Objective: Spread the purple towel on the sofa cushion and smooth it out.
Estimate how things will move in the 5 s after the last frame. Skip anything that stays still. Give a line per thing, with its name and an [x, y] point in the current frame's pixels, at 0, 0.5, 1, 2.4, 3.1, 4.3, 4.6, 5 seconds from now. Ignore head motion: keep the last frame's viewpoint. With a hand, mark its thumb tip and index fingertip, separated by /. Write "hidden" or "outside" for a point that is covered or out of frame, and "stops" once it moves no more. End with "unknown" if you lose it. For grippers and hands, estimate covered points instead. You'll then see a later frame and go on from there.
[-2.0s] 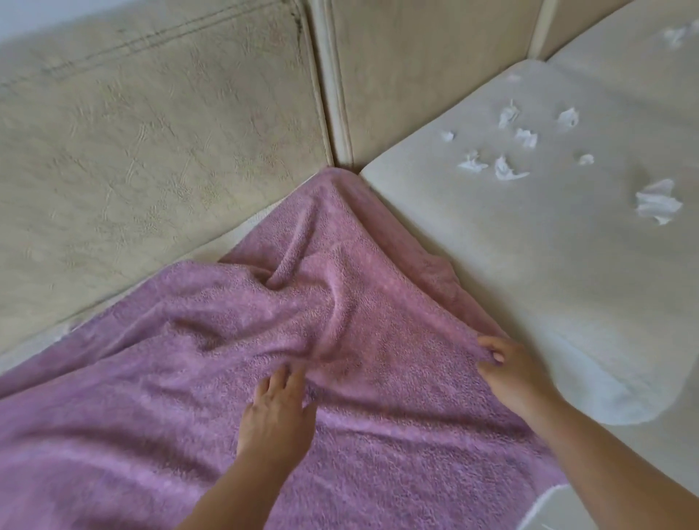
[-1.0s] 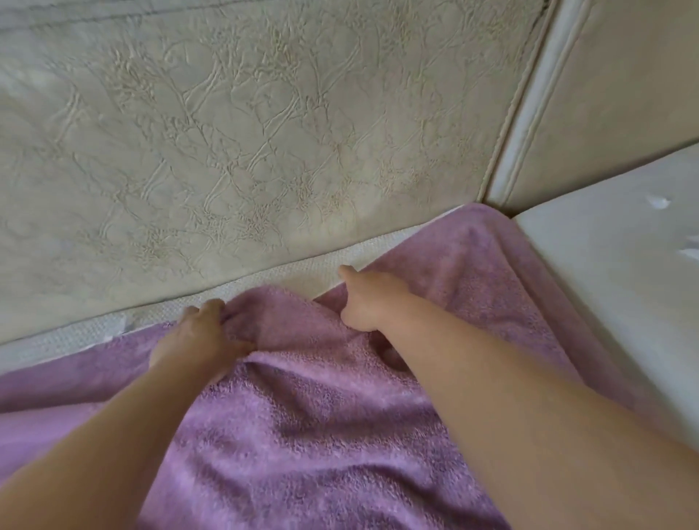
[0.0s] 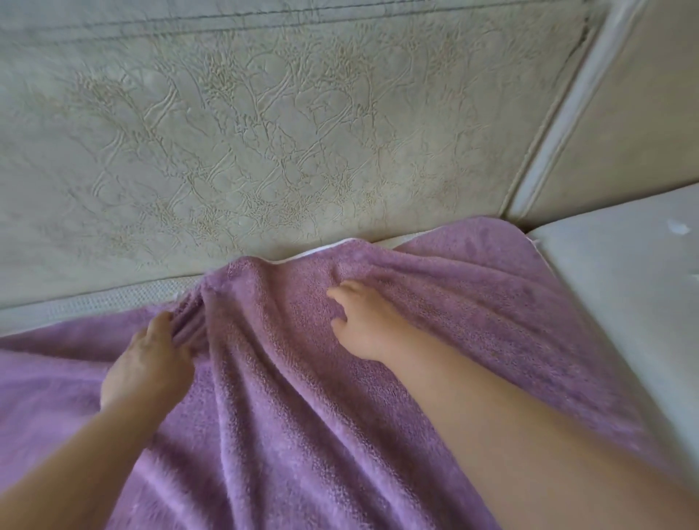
purple towel: [306, 404] [306, 404] [362, 347] [286, 396] [70, 464] [74, 439] [118, 425] [100, 422]
left hand: [181, 344]/[170, 317] [360, 297]/[339, 275] [366, 300]/[339, 279] [295, 279]/[301, 267] [13, 356]/[10, 339] outside outside outside
right hand: [331, 314]/[326, 284] [447, 248]/[435, 244] [456, 231]/[447, 224] [371, 300]/[369, 281] [143, 320]/[156, 300] [217, 277]/[206, 279] [195, 291]/[209, 277] [193, 288]/[212, 268]

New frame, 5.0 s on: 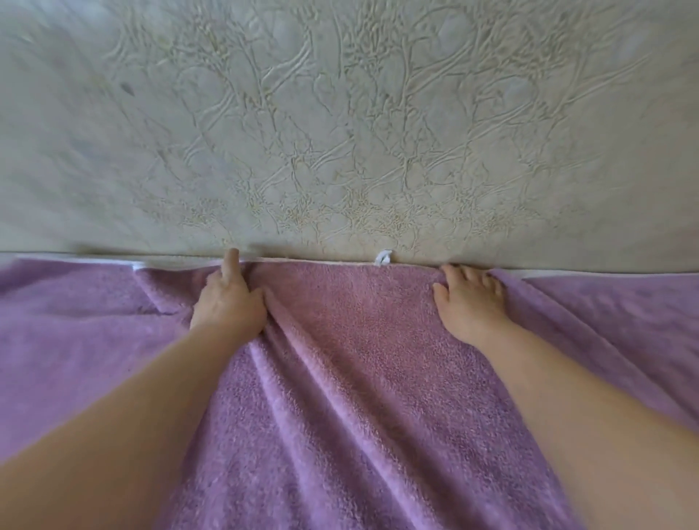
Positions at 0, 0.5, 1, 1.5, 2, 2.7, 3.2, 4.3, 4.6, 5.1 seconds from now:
purple towel: [360, 410] [335, 452] [303, 443] [156, 430] [149, 419] [116, 406] [51, 494] outside outside outside
left hand: [256, 288]/[231, 252] [282, 383]/[250, 333] [272, 389]/[254, 344] outside [1, 289]/outside outside outside outside outside outside
right hand: [434, 280]/[444, 260] [343, 385]/[351, 325] [324, 369]/[330, 319] [129, 380]/[163, 313] [149, 272]/[165, 257] [84, 299]/[101, 253] outside outside outside outside

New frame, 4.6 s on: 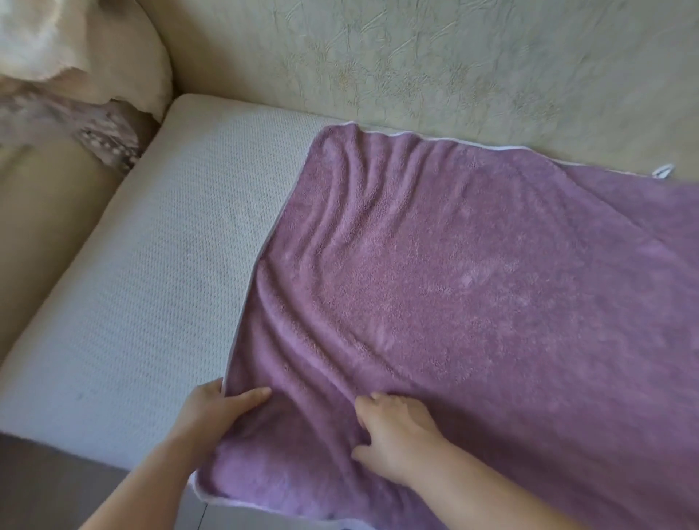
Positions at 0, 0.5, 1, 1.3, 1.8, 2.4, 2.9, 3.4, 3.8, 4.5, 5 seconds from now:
purple towel: [513, 328] [506, 364] [518, 379] [533, 382] [563, 379] [597, 414] [669, 449] outside outside [588, 307] [564, 267]
left hand: [271, 395]/[254, 403] [195, 427]/[184, 429] [256, 479]/[233, 475] [193, 477]/[173, 473] [258, 490]/[247, 482] [405, 529]/outside outside outside outside/[612, 524] [520, 334]/[513, 290] [518, 209]/[517, 180]
right hand: [354, 447]/[361, 414] outside/[359, 501] outside/[354, 518] outside outside outside outside outside outside [519, 377]/[532, 337] [523, 217]/[531, 189]

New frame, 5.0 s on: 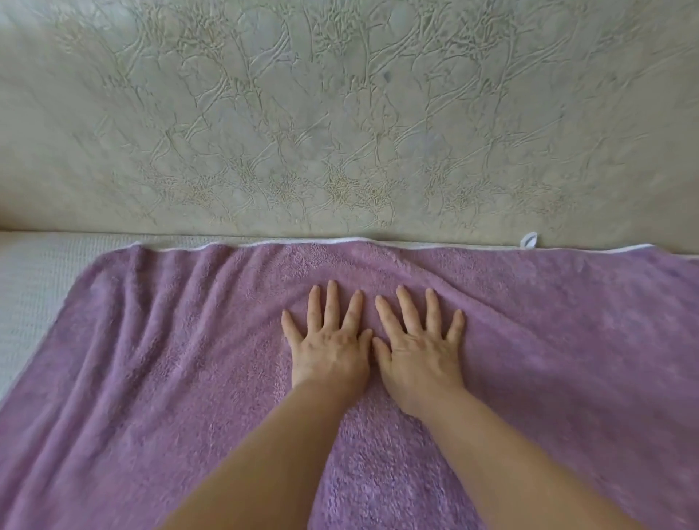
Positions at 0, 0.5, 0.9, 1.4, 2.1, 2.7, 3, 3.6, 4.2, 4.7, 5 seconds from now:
purple towel: [437, 399] [393, 348] [341, 349] [297, 343] [285, 349] [319, 370] [357, 367] [441, 372] [522, 380] [532, 371] [560, 377]
left hand: [365, 324]/[357, 283] [343, 265]/[338, 241] [251, 281]/[235, 250] [110, 270]/[112, 255] [160, 265]/[142, 244] [209, 268]/[193, 243] [348, 292]/[336, 259] [353, 294]/[336, 257] [560, 294]/[525, 254] [555, 298]/[524, 255] [592, 315]/[517, 253]
right hand: [372, 334]/[378, 291] [377, 283]/[380, 260] [357, 279]/[368, 256] [232, 296]/[244, 263] [235, 298]/[247, 267] [262, 292]/[274, 252] [348, 318]/[358, 285] [420, 319]/[430, 277] [594, 273]/[592, 250] [690, 255]/[694, 250] [668, 290]/[668, 259]

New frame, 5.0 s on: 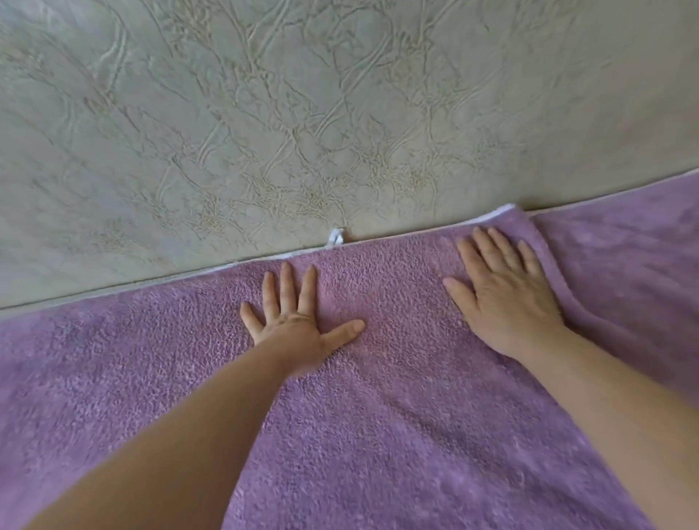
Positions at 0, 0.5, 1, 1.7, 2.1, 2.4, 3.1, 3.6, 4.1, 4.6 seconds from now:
purple towel: [355, 393] [393, 491] outside outside outside outside [650, 443] [635, 378] [588, 339] [607, 334]
left hand: [361, 324]/[309, 261] [476, 444]/[443, 367] outside outside outside outside outside/[610, 312] outside/[661, 237] outside/[690, 217] outside/[698, 194]
right hand: [445, 275]/[460, 233] [543, 520]/[549, 439] outside outside outside outside outside outside outside outside

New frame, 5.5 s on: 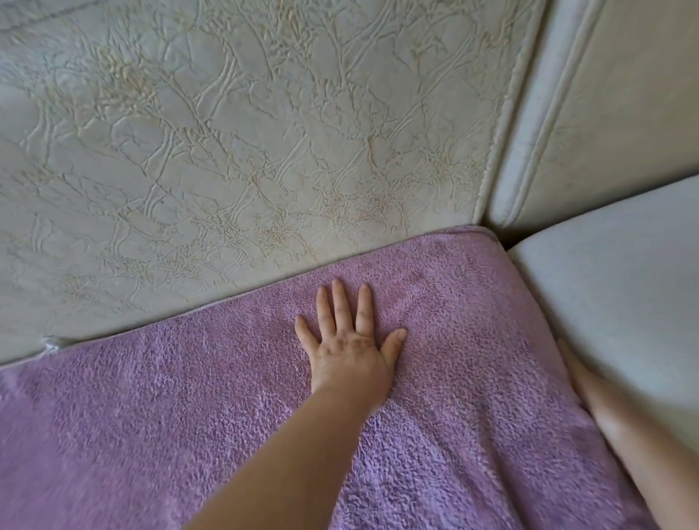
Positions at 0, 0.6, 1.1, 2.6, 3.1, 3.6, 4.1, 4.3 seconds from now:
purple towel: [268, 426] [295, 487] [341, 502] outside outside outside outside outside
right hand: [538, 348]/[532, 360] [609, 500]/[611, 433] outside outside outside outside outside outside

